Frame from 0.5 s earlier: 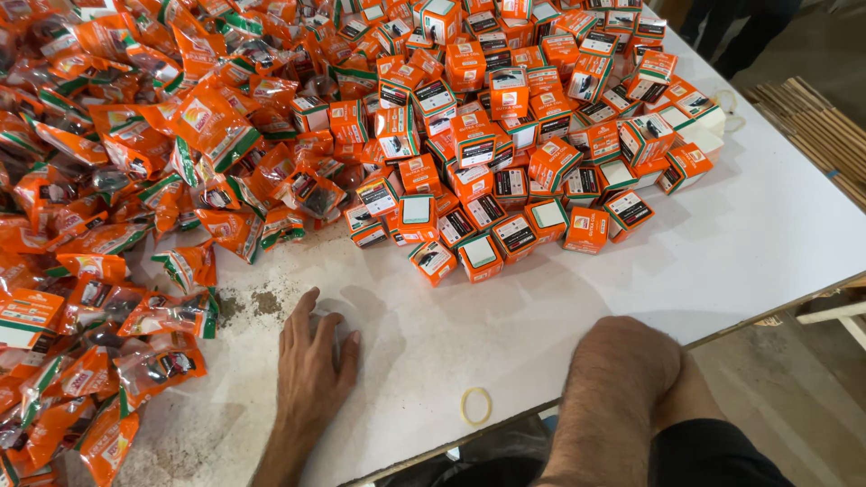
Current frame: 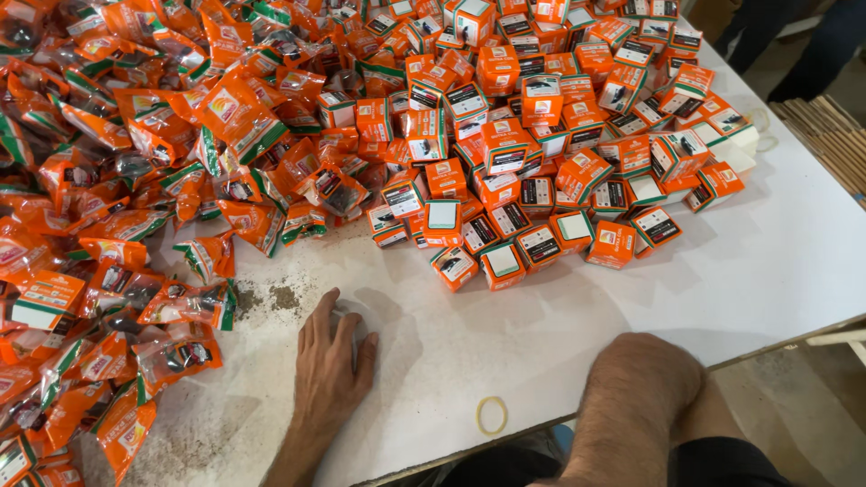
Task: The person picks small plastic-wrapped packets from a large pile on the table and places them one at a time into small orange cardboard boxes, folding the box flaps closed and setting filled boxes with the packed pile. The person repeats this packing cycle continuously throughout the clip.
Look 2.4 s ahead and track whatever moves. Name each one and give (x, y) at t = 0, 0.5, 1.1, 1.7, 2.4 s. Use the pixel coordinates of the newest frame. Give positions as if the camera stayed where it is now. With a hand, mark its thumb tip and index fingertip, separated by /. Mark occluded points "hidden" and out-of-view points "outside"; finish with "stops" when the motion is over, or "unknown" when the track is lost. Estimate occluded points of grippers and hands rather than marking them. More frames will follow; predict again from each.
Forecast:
left hand: (371, 338)/(358, 318) (373, 342)/(357, 322) (368, 356)/(355, 330) outside (166, 259)/(127, 232)

